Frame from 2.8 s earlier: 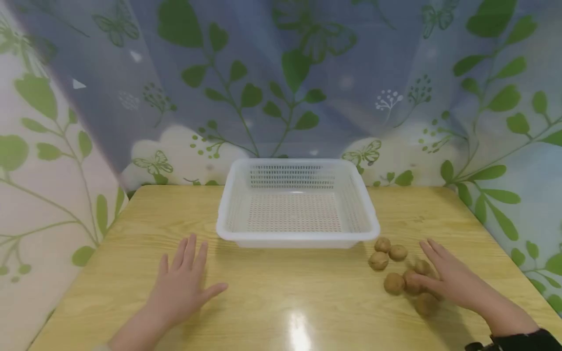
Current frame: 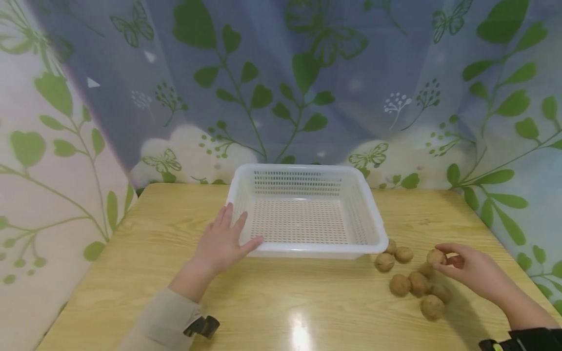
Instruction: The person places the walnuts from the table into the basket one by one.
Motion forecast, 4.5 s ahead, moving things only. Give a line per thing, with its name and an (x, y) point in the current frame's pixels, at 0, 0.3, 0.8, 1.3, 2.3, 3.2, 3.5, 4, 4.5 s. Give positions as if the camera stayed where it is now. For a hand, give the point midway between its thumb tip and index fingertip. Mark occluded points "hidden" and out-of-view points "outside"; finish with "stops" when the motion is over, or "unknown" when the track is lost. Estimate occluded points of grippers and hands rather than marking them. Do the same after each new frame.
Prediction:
small light brown walnut: (436, 258) (436, 254) (429, 242) (410, 225) (372, 206) (333, 178) (315, 172) (287, 169) (262, 196)
right hand: (425, 252) (426, 249) (421, 236) (406, 219) (368, 204) (331, 177) (315, 171) (286, 169) (264, 195)

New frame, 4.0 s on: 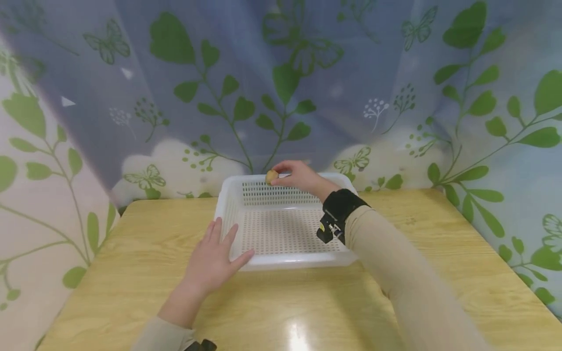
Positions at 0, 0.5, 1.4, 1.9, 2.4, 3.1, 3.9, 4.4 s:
small light brown walnut: (272, 177) (251, 205) (248, 211) stops
small light brown walnut: (416, 269) (416, 269) (416, 269) (416, 269) (416, 269) (412, 267) (409, 264) (408, 224)
right hand: (272, 177) (251, 205) (273, 185) (339, 198) (401, 239) (409, 260) (403, 258) (403, 220)

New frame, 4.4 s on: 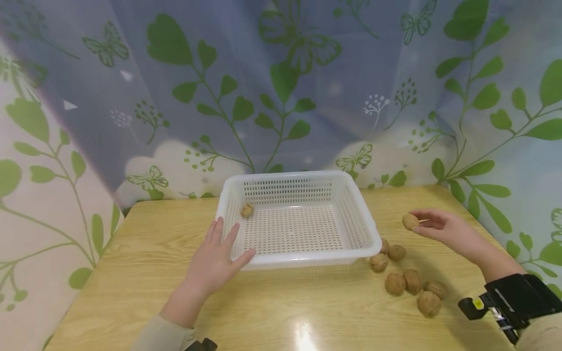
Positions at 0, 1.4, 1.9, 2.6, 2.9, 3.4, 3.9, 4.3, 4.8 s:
small light brown walnut: (410, 221) (310, 183) (294, 180) (270, 199) (265, 207) stops
right hand: (405, 218) (311, 183) (295, 181) (270, 200) (267, 207) (271, 196) (305, 183) (346, 187) (390, 231)

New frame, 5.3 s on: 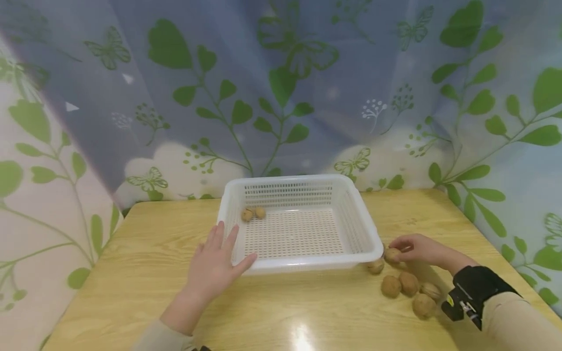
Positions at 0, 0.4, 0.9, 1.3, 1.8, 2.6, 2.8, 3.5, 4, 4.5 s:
oval brown walnut: (393, 255) (394, 244) (401, 221) (380, 201) (344, 184) (294, 181) (287, 190) (271, 213) stops
right hand: (385, 249) (387, 238) (395, 216) (375, 198) (341, 182) (294, 180) (285, 188) (272, 209) (293, 187) (344, 187)

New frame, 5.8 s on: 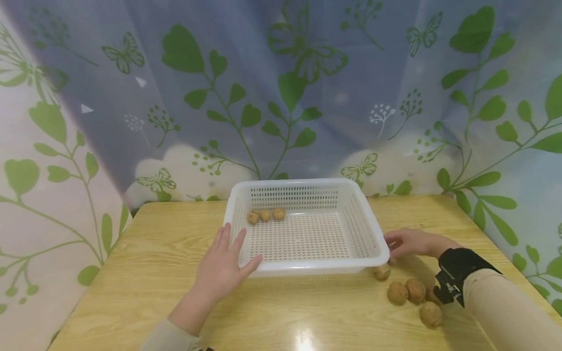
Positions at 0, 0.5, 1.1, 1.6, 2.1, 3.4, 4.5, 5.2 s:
round brown walnut: (389, 255) (398, 243) (387, 202) (321, 176) (297, 194) (292, 213) stops
pale ridged walnut: (434, 296) (434, 296) (434, 296) (434, 296) (434, 296) (434, 296) (436, 293) (443, 276)
right hand: (377, 248) (392, 237) (381, 199) (319, 176) (293, 193) (318, 181) (428, 275) (433, 267)

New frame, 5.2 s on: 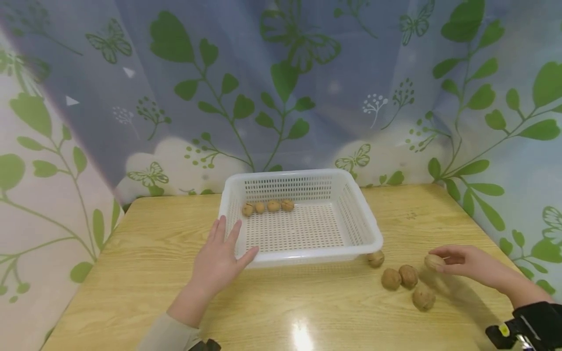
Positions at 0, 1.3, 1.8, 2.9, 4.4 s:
pale ridged walnut: (435, 262) (319, 172) (305, 192) (300, 205) (300, 205)
right hand: (425, 255) (318, 173) (300, 190) (311, 176) (401, 264)

